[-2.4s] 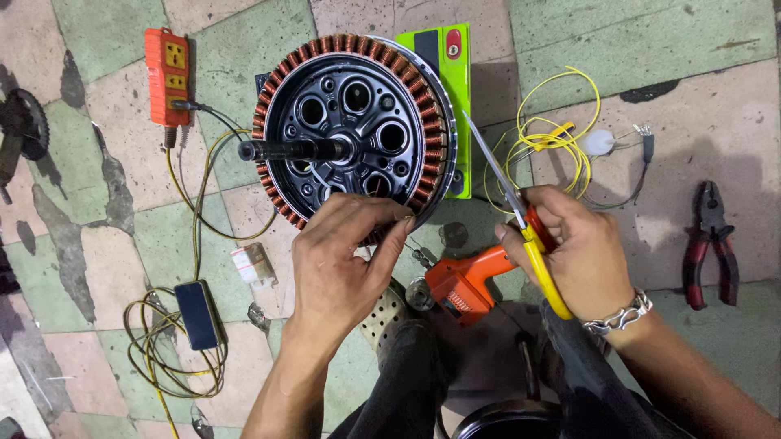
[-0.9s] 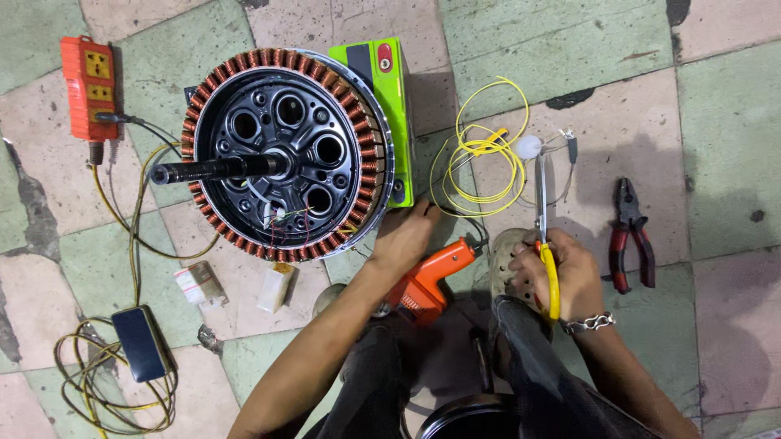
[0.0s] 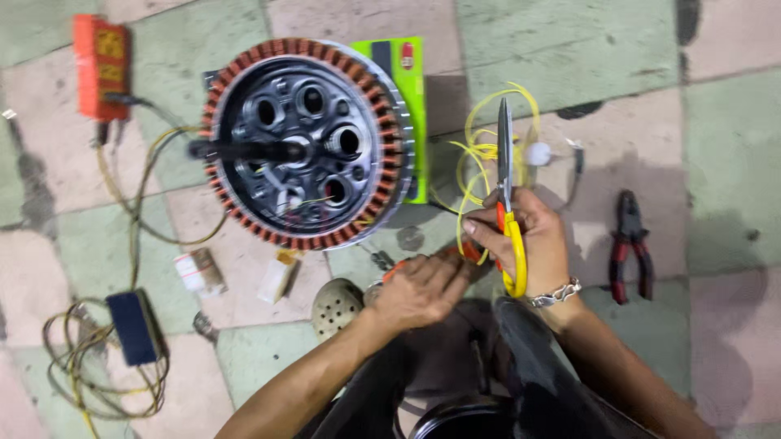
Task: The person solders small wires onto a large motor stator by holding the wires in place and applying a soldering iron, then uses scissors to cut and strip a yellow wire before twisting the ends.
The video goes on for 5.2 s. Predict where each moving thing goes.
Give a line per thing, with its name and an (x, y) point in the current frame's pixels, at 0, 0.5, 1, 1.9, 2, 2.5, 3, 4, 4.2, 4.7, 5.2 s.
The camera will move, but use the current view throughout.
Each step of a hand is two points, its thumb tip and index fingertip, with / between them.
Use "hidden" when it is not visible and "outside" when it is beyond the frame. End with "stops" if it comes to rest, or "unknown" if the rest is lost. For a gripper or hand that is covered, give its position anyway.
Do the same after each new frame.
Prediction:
yellow and red handled scissors: (508, 213) (455, 264) (455, 278) (429, 301) (434, 299) (401, 335) (379, 328) (390, 319) (400, 303) (372, 250) (372, 250)
coil of thin yellow wire: (494, 159) (453, 194) (441, 206) (409, 216) (411, 218) (376, 226) (352, 233) (328, 243) stops
short yellow wire piece: hidden hidden hidden hidden hidden hidden hidden hidden (359, 285) (356, 291) (349, 308)
left hand: (452, 281)/(460, 261) (433, 307)/(434, 295) (442, 320)/(442, 306) (367, 283)/(375, 274) (367, 282)/(372, 272) (366, 284)/(362, 285) (369, 281)/(354, 288) (368, 286)/(364, 284) (366, 284)/(358, 275) (354, 296)/(345, 282) (340, 315)/(334, 300)
right hand: (471, 225)/(488, 212) (445, 263)/(462, 242) (453, 283)/(462, 257) (442, 311)/(444, 284) (443, 303)/(448, 281) (428, 339)/(434, 329) (401, 324)/(413, 311) (412, 317)/(419, 297) (424, 304)/(433, 279) (396, 291)/(397, 259) (366, 311)/(359, 297)

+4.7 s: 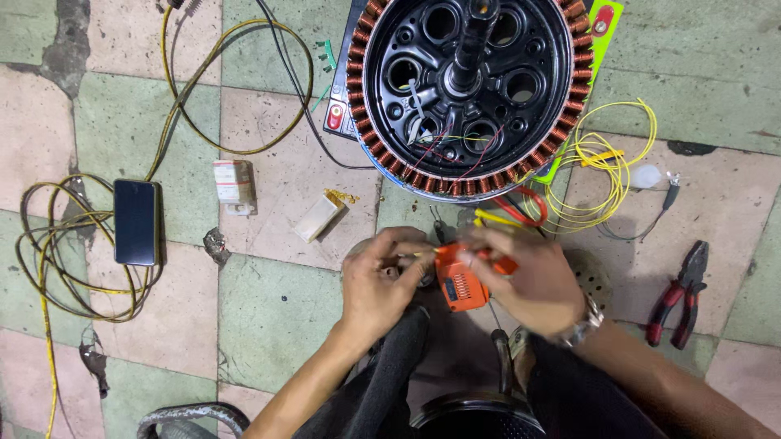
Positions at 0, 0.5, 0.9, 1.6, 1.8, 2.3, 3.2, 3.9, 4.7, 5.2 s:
short yellow wire piece: (432, 251) (451, 264) (469, 256) (483, 267) (496, 272) (502, 268) (510, 135) (491, 152) (482, 159) (504, 161)
left hand: (428, 256)/(421, 239) (442, 268)/(437, 251) (453, 260)/(447, 235) (467, 271)/(463, 247) (480, 277)/(478, 251) (483, 275)/(473, 228) (480, 163)/(478, 149) (478, 171)/(474, 148) (404, 189)/(399, 171) (430, 202)/(422, 176)
right hand: (470, 264)/(477, 232) (464, 273)/(466, 256) (495, 269)/(486, 247) (526, 291)/(496, 253) (530, 293)/(503, 263) (525, 279)/(525, 251) (524, 135)/(526, 117) (510, 151)/(508, 133) (511, 152)/(530, 154) (519, 158)/(529, 153)

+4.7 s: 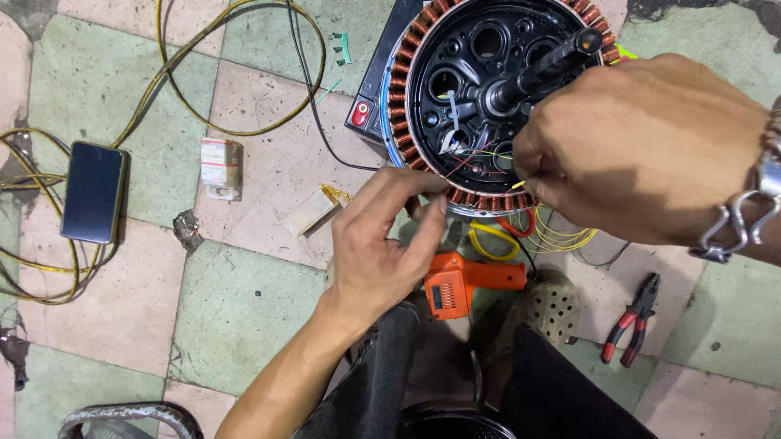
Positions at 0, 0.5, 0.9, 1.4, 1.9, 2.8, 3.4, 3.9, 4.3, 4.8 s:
short yellow wire piece: (519, 185) (533, 190) (536, 193) (525, 197) (520, 198) (486, 205) (470, 214) (479, 211) (478, 207) (487, 207)
left hand: (439, 202)/(438, 183) (464, 219)/(465, 194) (519, 207)/(516, 190) (515, 206)/(510, 192) (507, 212)/(500, 195) (422, 221)/(423, 208) (448, 225)/(450, 206) (449, 226)/(450, 206) (480, 224)/(474, 196) (479, 217)/(473, 206)
right hand: (551, 185)/(566, 190) (550, 191)/(557, 187) (550, 205)/(545, 178) (552, 207)/(548, 183) (528, 213)/(535, 190) (514, 213)/(504, 196) (502, 211)/(496, 199) (498, 220)/(495, 197) (521, 213)/(515, 191) (518, 210)/(518, 201)

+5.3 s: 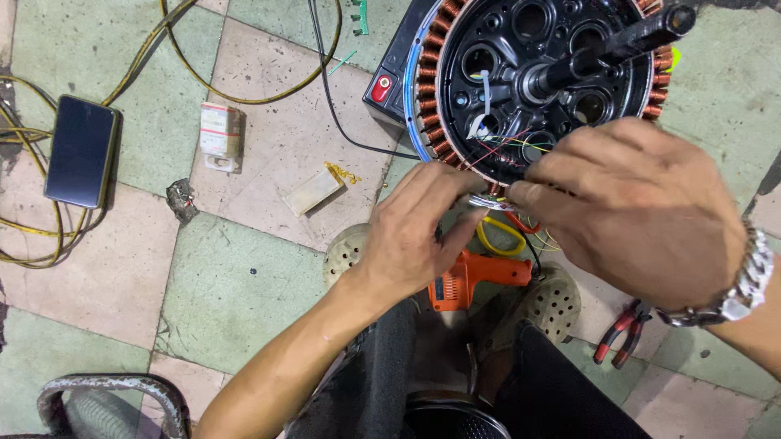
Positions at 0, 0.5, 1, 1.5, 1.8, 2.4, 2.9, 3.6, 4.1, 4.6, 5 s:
short yellow wire piece: (500, 199) (508, 202) (525, 199) (513, 202) (515, 200) (508, 200) (513, 212) stops
left hand: (483, 215)/(478, 184) (501, 219)/(496, 189) (515, 205)/(509, 194) (514, 213)/(507, 193) (507, 209)/(505, 199) (479, 221)/(485, 193) (487, 224)/(490, 205) (492, 221)/(493, 202) (492, 220)/(482, 197) (499, 220)/(494, 207) (490, 220)/(494, 206)
right hand: (541, 213)/(521, 186) (537, 211)/(528, 192) (552, 199)/(552, 186) (552, 208)/(550, 191) (558, 206)/(546, 185) (572, 207)/(548, 186) (570, 237)/(566, 225) (565, 243)/(543, 220) (556, 231)/(543, 212) (554, 230)/(567, 222) (553, 228)/(547, 212)

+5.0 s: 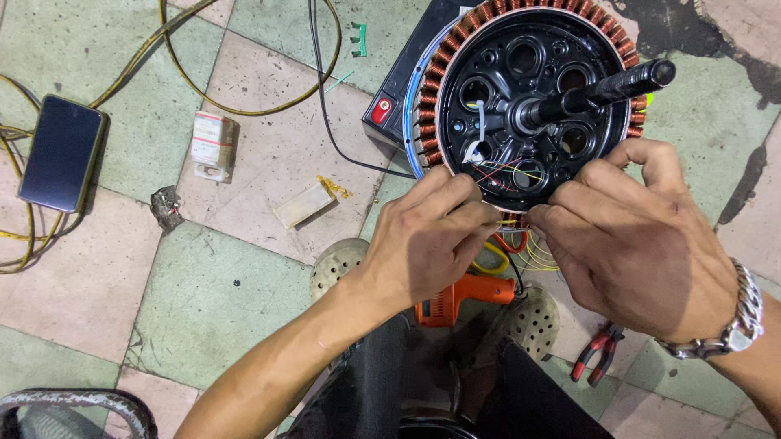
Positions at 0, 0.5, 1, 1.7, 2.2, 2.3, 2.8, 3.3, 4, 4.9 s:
left hand: (488, 231)/(493, 217) (501, 236)/(504, 214) (486, 231)/(486, 219) (476, 249)/(482, 232) (476, 243)/(476, 236) (475, 242)/(477, 235) (481, 240)/(478, 226) (488, 234)/(489, 213) (488, 238)/(486, 213) (431, 266)/(429, 247)
right hand: (547, 240)/(541, 225) (554, 246)/(537, 221) (549, 237)/(541, 223) (513, 239)/(507, 221) (511, 243)/(511, 227) (514, 243)/(513, 226) (518, 244)/(515, 227) (523, 243)/(515, 224) (556, 257)/(554, 240) (567, 269)/(566, 267)

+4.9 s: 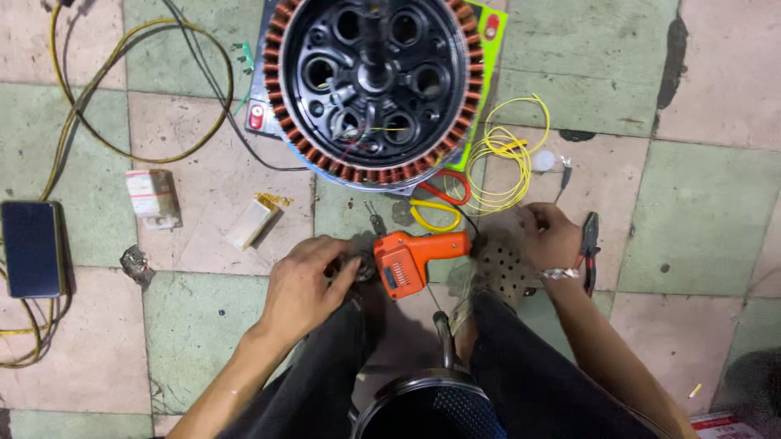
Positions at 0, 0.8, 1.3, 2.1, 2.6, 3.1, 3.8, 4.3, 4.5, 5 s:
orange soldering gun: (409, 260) (401, 268) (483, 332) hidden hidden hidden hidden hidden hidden hidden
left hand: (354, 262)/(349, 245) (350, 239)/(344, 231) (382, 215)/(373, 192) (359, 200)/(357, 188) stops
right hand: (528, 210)/(528, 208) (428, 259)/(411, 231) (458, 305)/(450, 268) unknown

